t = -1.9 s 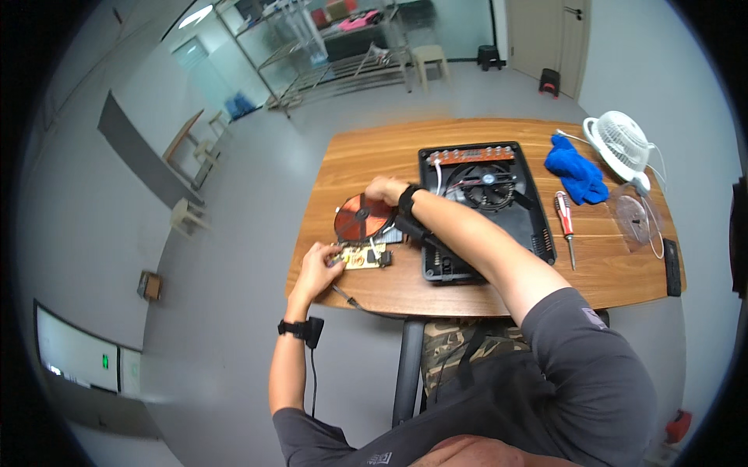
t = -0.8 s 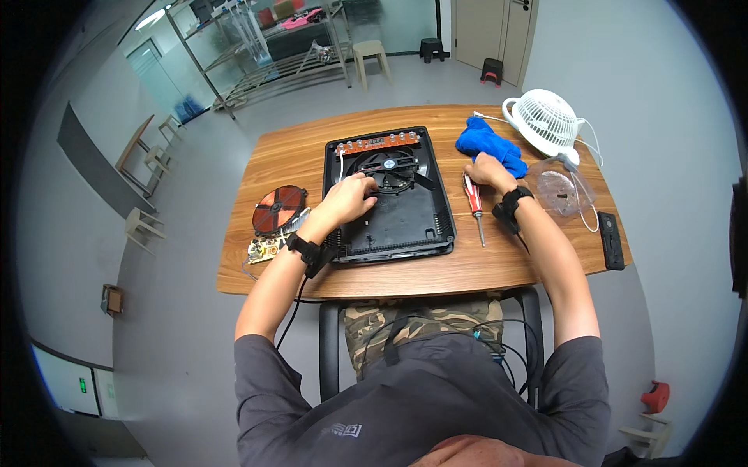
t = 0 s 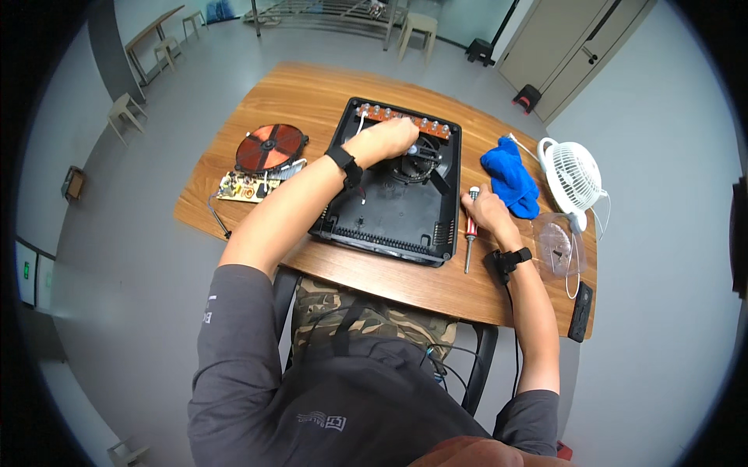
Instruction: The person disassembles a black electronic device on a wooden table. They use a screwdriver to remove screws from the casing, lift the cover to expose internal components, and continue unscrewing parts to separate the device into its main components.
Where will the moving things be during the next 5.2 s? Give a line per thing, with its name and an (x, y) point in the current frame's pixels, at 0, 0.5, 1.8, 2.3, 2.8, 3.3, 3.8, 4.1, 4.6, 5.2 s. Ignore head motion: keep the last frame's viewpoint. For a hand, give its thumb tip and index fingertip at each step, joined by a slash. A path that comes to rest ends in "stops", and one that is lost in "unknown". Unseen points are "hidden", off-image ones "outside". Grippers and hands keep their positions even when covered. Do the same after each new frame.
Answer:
red and white handled screwdriver: (471, 226) (470, 225) (471, 124) (453, 123) (454, 125) (460, 126) (451, 125) (454, 124) stops
right hand: (464, 194)/(479, 194) (462, 194)/(481, 193) (488, 92)/(505, 92) (468, 96)/(486, 98) (466, 97)/(485, 100) (467, 98)/(490, 105) (449, 98)/(463, 98) (451, 94)/(475, 100) (458, 99)/(472, 97) (452, 94)/(476, 101)

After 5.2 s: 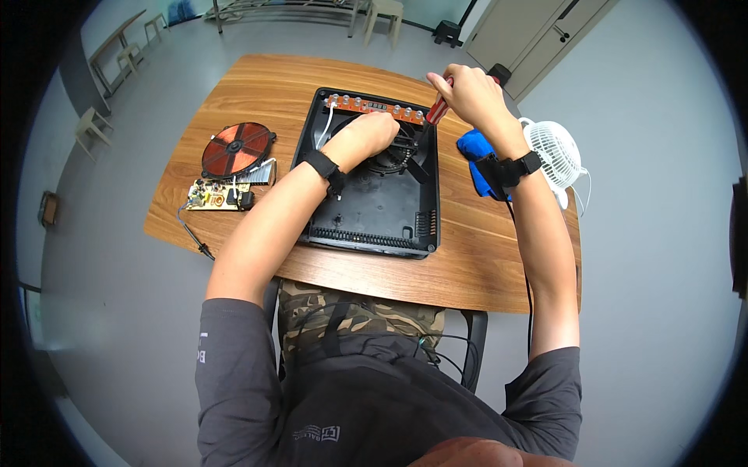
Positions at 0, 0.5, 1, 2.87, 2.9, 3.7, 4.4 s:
right hand: (428, 80)/(454, 86) (436, 91)/(433, 84) (450, 90)/(463, 86) (434, 85)/(443, 77) (434, 85)/(442, 76) (434, 91)/(457, 86) (438, 84)/(456, 87)

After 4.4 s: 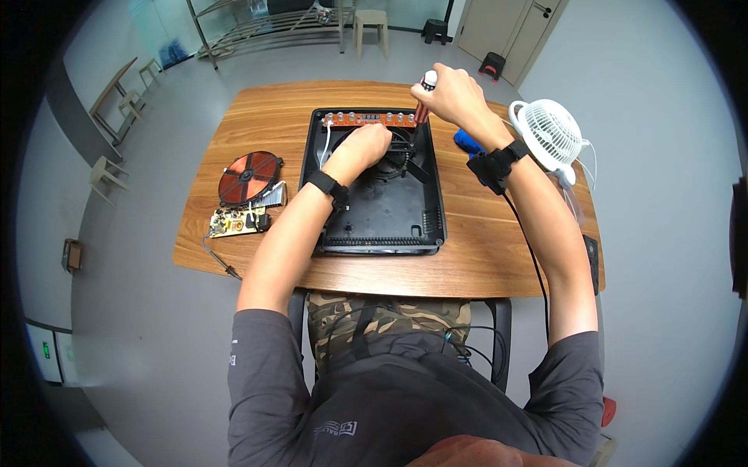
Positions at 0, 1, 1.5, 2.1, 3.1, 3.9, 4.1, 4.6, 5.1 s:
red and white handled screwdriver: (422, 111) (390, 99) (360, 107) (354, 113) (345, 107) (338, 111) (346, 108) (341, 110) (338, 112)
left hand: (377, 143)/(375, 147) (378, 141)/(373, 132) (298, 150)/(301, 150) (300, 160)/(302, 157) (350, 115)/(348, 107) (354, 124)/(353, 114) (360, 123)/(351, 112) (355, 124)/(348, 115) (354, 122)/(349, 110)
right hand: (419, 86)/(438, 85) (390, 71)/(410, 72) (353, 81)/(375, 79) (344, 88)/(369, 83) (333, 96)/(361, 90) (332, 95)/(345, 79) (338, 88)/(360, 80) (336, 93)/(355, 89) (333, 98)/(345, 87)

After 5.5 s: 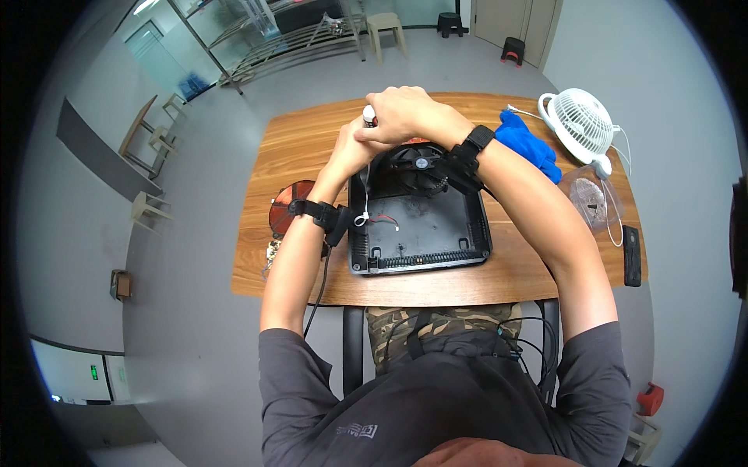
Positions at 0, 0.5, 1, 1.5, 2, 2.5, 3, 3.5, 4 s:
red and white handled screwdriver: (370, 133) (374, 134) (377, 133) (374, 133) (379, 131) (384, 131) (391, 126) (484, 124) (504, 179)
left hand: (395, 141)/(382, 127) (392, 149)/(388, 140) (391, 150)/(381, 146) (395, 152)/(386, 141) (396, 145)/(386, 138) (399, 144)/(386, 136) (385, 168)/(388, 162) (390, 168)/(389, 165) (396, 169)/(388, 164)
right hand: (368, 130)/(383, 114) (362, 122)/(380, 103) (370, 128)/(385, 107) (369, 124)/(382, 108) (370, 121)/(389, 106) (375, 118)/(392, 108) (378, 104)/(397, 97) (470, 98)/(485, 98) (490, 152)/(507, 151)

